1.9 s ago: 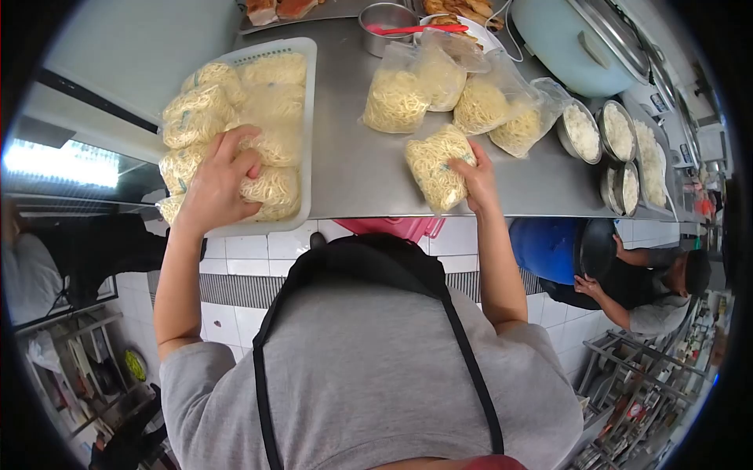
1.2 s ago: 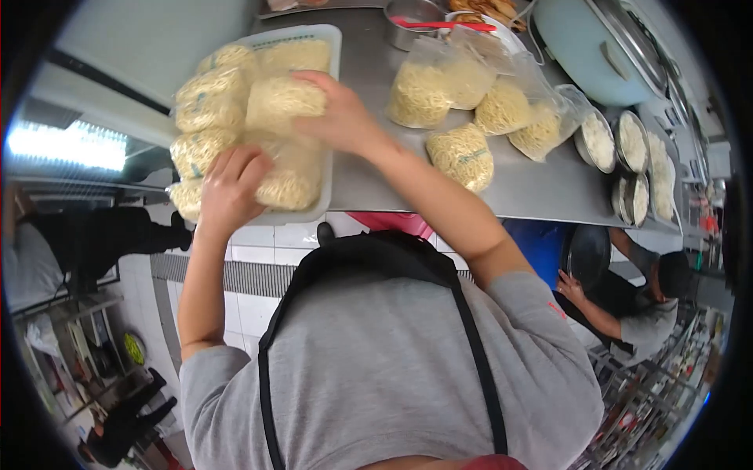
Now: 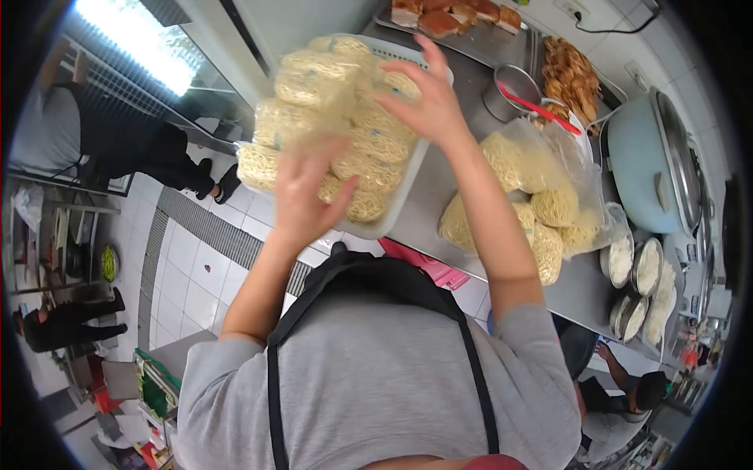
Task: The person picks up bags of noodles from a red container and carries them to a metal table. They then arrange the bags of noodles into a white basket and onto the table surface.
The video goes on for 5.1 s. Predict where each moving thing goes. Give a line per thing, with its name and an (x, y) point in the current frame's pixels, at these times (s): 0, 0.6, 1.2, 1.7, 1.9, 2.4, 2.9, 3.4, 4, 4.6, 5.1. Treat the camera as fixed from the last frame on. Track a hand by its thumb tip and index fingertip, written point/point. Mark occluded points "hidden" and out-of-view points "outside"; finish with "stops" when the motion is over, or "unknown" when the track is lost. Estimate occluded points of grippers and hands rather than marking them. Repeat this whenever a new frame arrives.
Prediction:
pair of noodle bags: (339, 52) (323, 64) (644, 263) (576, 280) (582, 284) stops
pair of noodle bags: (301, 103) (301, 103) (301, 103) (301, 103) (301, 103) (294, 110) (299, 101) (552, 224) (519, 223) (533, 225) (533, 225)
folded bag of noodles: (261, 167) (302, 178) (290, 179) (291, 174) (301, 175) (301, 176) (294, 171) (440, 202) (436, 211) (437, 200) (437, 200)
left hand: (351, 182)/(345, 140) (289, 190)/(279, 145) (297, 192)/(282, 145) (291, 191)/(285, 144) (286, 188)/(283, 144) (283, 190)/(273, 146) (276, 182)/(279, 146) (410, 202)/(442, 165) (443, 196)/(458, 187) (283, 130)/(276, 97) (279, 136)/(282, 97)
right hand: (380, 98)/(387, 65) (323, 83)/(325, 67) (636, 266)/(651, 256) (575, 264)/(598, 266) (535, 153)/(550, 143) (301, 100)/(295, 71) (301, 136)/(318, 113) (556, 249)/(566, 222) (516, 231)/(560, 228) (371, 70)/(377, 55) (352, 75)/(364, 63)

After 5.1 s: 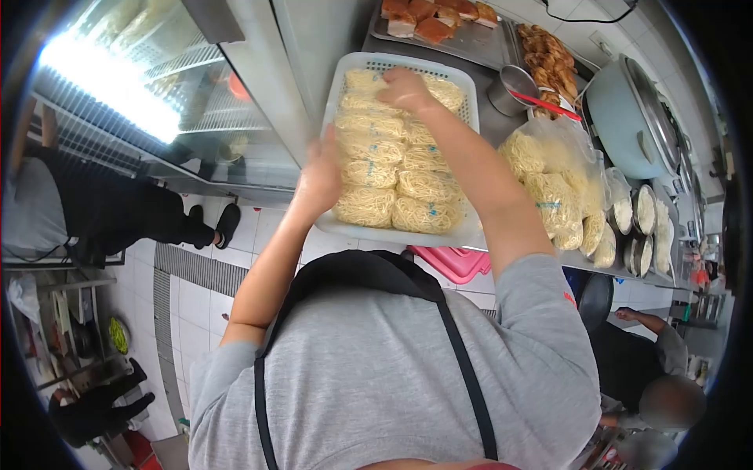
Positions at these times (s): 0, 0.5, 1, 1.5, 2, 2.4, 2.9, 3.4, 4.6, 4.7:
folded bag of noodles: (441, 94) (431, 92) (424, 89) (484, 103) (495, 107) (504, 111) stops
folded bag of noodles: (365, 83) (379, 83) (387, 90) (382, 87) (500, 104) (498, 113) (496, 124) (494, 135) stops
folded bag of noodles: (368, 105) (368, 105) (368, 105) (368, 105) (368, 105) (381, 102) (388, 100) (410, 27) (433, 53) (433, 53)
folded bag of noodles: (426, 116) (426, 116) (426, 116) (426, 116) (426, 116) (407, 110) (398, 111) (437, 52) (472, 78) (472, 78)
left hand: (331, 167)/(327, 125) (378, 97)/(390, 68) (385, 96)/(386, 78) (385, 93)/(390, 75) (414, 97)/(416, 74) (387, 111)/(383, 90) (390, 117)/(392, 91) (411, 49)/(402, 20) (383, 109)/(384, 106) (384, 106)/(384, 104)
right hand: (381, 94)/(387, 80) (442, 106)/(442, 87) (434, 103)/(436, 83) (484, 117)/(500, 105) (499, 110)/(524, 78) (429, 108)/(418, 88) (398, 122)/(386, 100) (447, 68)/(451, 38) (506, 143)/(509, 135) (507, 148)/(511, 140)

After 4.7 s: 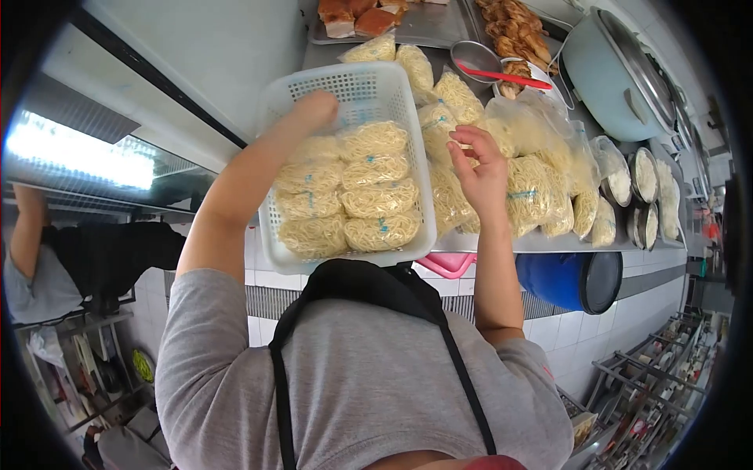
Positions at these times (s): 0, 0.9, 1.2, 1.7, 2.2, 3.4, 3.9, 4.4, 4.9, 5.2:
clear bag of noodles: (498, 134) (498, 134) (498, 134) (498, 134) (498, 134) (498, 134) (498, 134) (488, 143) (445, 113) (357, 176)
left hand: (329, 118)/(329, 115) (328, 114)/(327, 111) (322, 115)/(332, 112) (318, 118)/(331, 119) (327, 125)/(326, 120) (256, 283)/(254, 283) (243, 256)/(239, 240) (325, 169)/(320, 164) (430, 77)/(458, 6) (343, 134)/(341, 119)
right hand: (451, 145)/(455, 135) (449, 166)/(453, 155) (454, 169)/(459, 158) (456, 167)/(459, 157) (450, 169)/(453, 158) (353, 109)/(326, 109) (366, 106)/(363, 98) (499, 113)/(512, 107) (440, 29)/(466, 44) (410, 155)/(432, 152)

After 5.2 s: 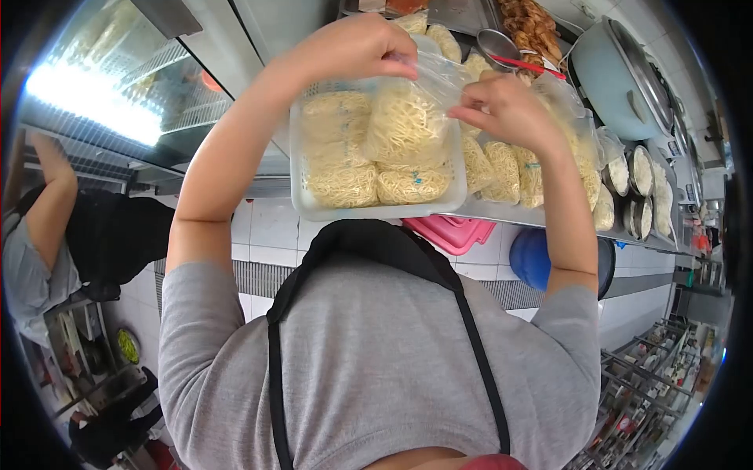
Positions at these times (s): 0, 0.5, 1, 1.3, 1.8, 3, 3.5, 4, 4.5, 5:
clear bag of noodles: (407, 121) (411, 128) (408, 121) (399, 145) (385, 132) (396, 85) (320, 72) (345, 60) stops
clear bag of noodles: (533, 114) (533, 114) (533, 114) (533, 114) (533, 114) (533, 114) (533, 114) (533, 114) (530, 88) (399, 117)
left hand: (404, 77)/(403, 65) (415, 125)/(417, 78) (401, 116)/(403, 106) (392, 145)/(382, 150) (344, 94)/(351, 112) (383, 75)/(378, 32) (308, 37)/(300, 20) (323, 59)/(320, 43) (522, 44)/(549, 23) (387, 50)/(387, 49)
right hand: (463, 104)/(482, 104) (481, 109)/(495, 102) (432, 141)/(425, 122) (424, 159)/(420, 157) (374, 113)/(393, 94) (442, 55)/(376, 55) (325, 70)/(314, 54) (458, 35)/(476, 21) (551, 38)/(555, 42) (465, 99)/(478, 93)

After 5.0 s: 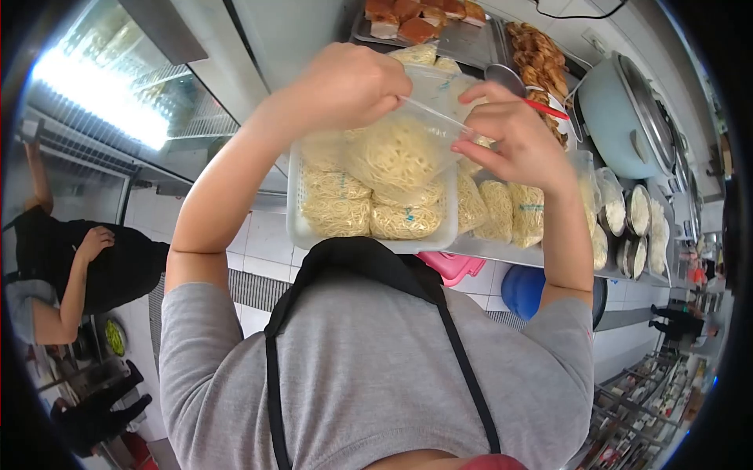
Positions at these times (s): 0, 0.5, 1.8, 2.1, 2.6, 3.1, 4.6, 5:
clear bag of noodles: (397, 155) (398, 154) (387, 166) (378, 153) (399, 126) (335, 86) (345, 110) (345, 110)
clear bag of noodles: (560, 176) (560, 176) (560, 176) (560, 176) (560, 176) (560, 176) (564, 173) (589, 131)
left hand: (387, 94)/(388, 92) (403, 126)/(413, 108) (346, 157)/(351, 170) (383, 143)/(385, 129) (391, 108)/(399, 91) (337, 49)/(333, 24) (331, 108)/(330, 109) (436, 78)/(464, 45)
right hand: (461, 148)/(474, 142) (451, 104)/(464, 92) (381, 131)/(392, 125) (395, 109)/(389, 122) (446, 92)/(385, 90) (337, 96)/(337, 63) (585, 162)/(587, 172) (604, 101)/(604, 96)

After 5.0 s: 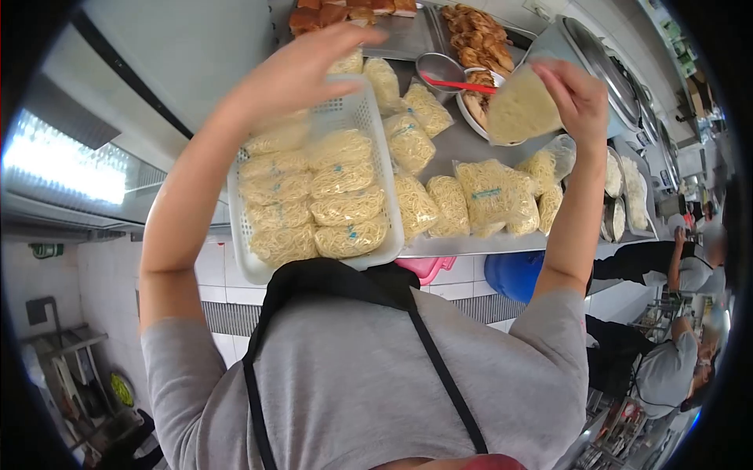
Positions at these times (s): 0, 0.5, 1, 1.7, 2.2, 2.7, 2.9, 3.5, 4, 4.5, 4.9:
clear bag of noodles: (522, 108) (319, 190) (329, 176) (334, 184) (332, 180) (322, 177) (324, 179) (344, 83) (327, 109) (341, 111) (341, 111)
left hand: (344, 90)/(367, 46) (294, 150)/(272, 137) (333, 146)/(342, 131) (307, 182)/(305, 194) (293, 203)/(288, 219) (325, 183)/(323, 148) (316, 193)/(329, 160) (305, 67)/(318, 74) (318, 122)/(324, 88) (322, 130)/(324, 107) (315, 129)/(318, 104)
right hand: (540, 69)/(539, 64) (389, 155)/(415, 138) (374, 129)/(398, 88) (352, 177)/(350, 168) (316, 150)/(333, 138) (331, 124)/(340, 136) (339, 128)/(333, 141) (364, 79)/(338, 59) (346, 111)/(329, 85) (471, 93)/(486, 77) (562, 126)/(570, 139)

